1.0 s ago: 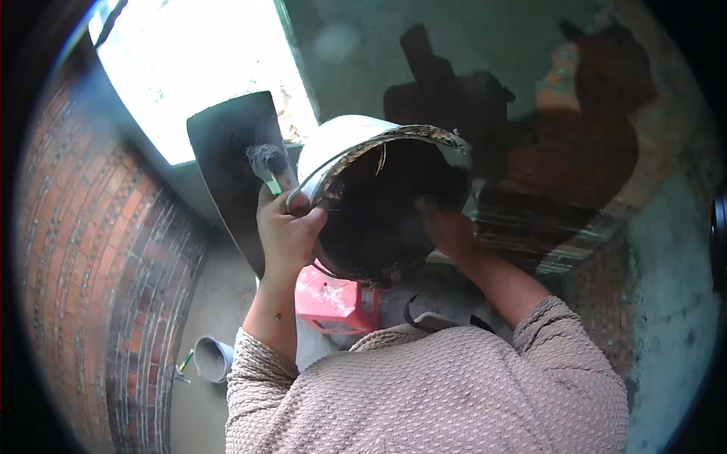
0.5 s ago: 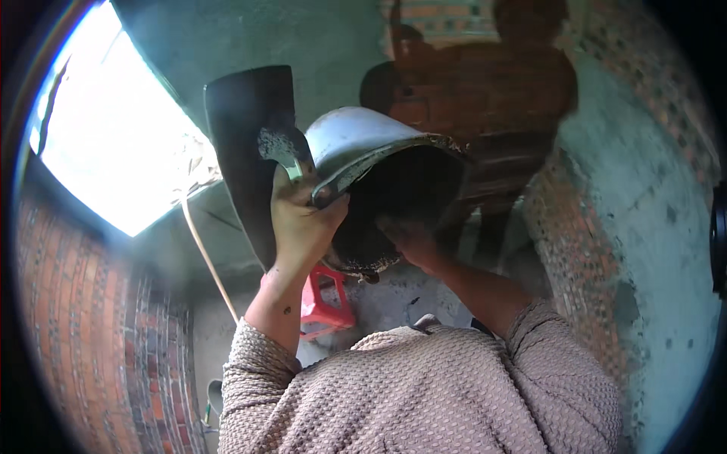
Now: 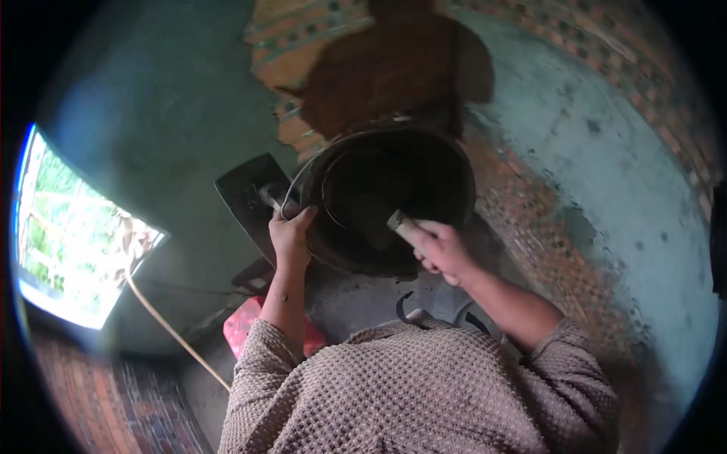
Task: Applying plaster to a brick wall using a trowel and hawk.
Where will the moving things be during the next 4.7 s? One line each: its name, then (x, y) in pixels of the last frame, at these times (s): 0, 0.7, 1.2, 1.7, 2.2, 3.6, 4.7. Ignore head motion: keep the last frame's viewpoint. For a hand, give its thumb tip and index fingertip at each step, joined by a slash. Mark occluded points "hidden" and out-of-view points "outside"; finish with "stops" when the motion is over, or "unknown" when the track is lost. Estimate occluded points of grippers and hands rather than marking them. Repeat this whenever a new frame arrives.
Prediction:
white mortar bucket: (384, 200) (472, 210) (436, 219) stops
large rectangular plastering float (hawk): (253, 204) (395, 190) (406, 232) (362, 231) (322, 267) (304, 175) (261, 71)
narrow wooden-handled trowel: (384, 216) (544, 206) (519, 200) (354, 161) (263, 207) (277, 142) (171, 277)
left hand: (310, 213)/(305, 216) (438, 191)/(433, 195) (418, 203)/(419, 205) (366, 202)/(384, 208) (299, 200)/(317, 205) (253, 184)/(250, 180) (203, 307)/(201, 312)
right hand: (413, 233)/(407, 237) (583, 245)/(576, 237) (557, 234)/(549, 230) (407, 170)/(402, 175) (308, 214)/(303, 211) (302, 168)/(290, 163) (262, 85)/(262, 83)

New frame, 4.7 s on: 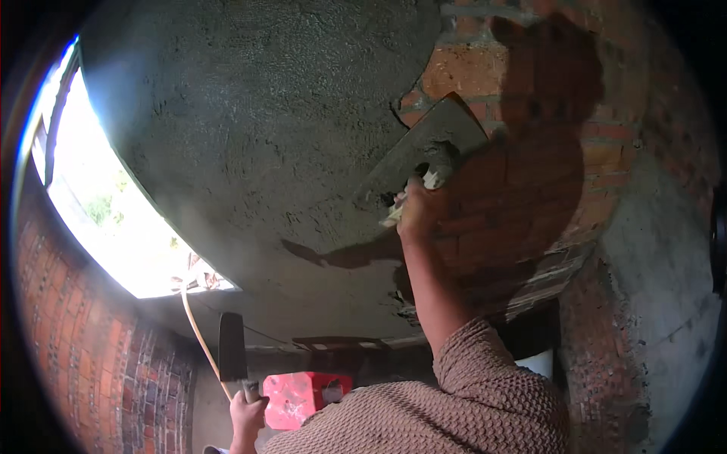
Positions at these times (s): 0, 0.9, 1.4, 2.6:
large rectangular plastering float (hawk): (420, 159) (226, 266) (393, 292) (302, 239)
narrow wooden-handled trowel: (233, 354) (262, 339) (351, 274) (243, 398)
left hand: (262, 402)/(257, 403) (271, 371)/(269, 361) (339, 335)/(336, 322) (262, 433)/(263, 429)
right hand: (418, 182)/(418, 177) (262, 280)/(259, 264) (400, 302)/(390, 288) (323, 271)/(330, 264)

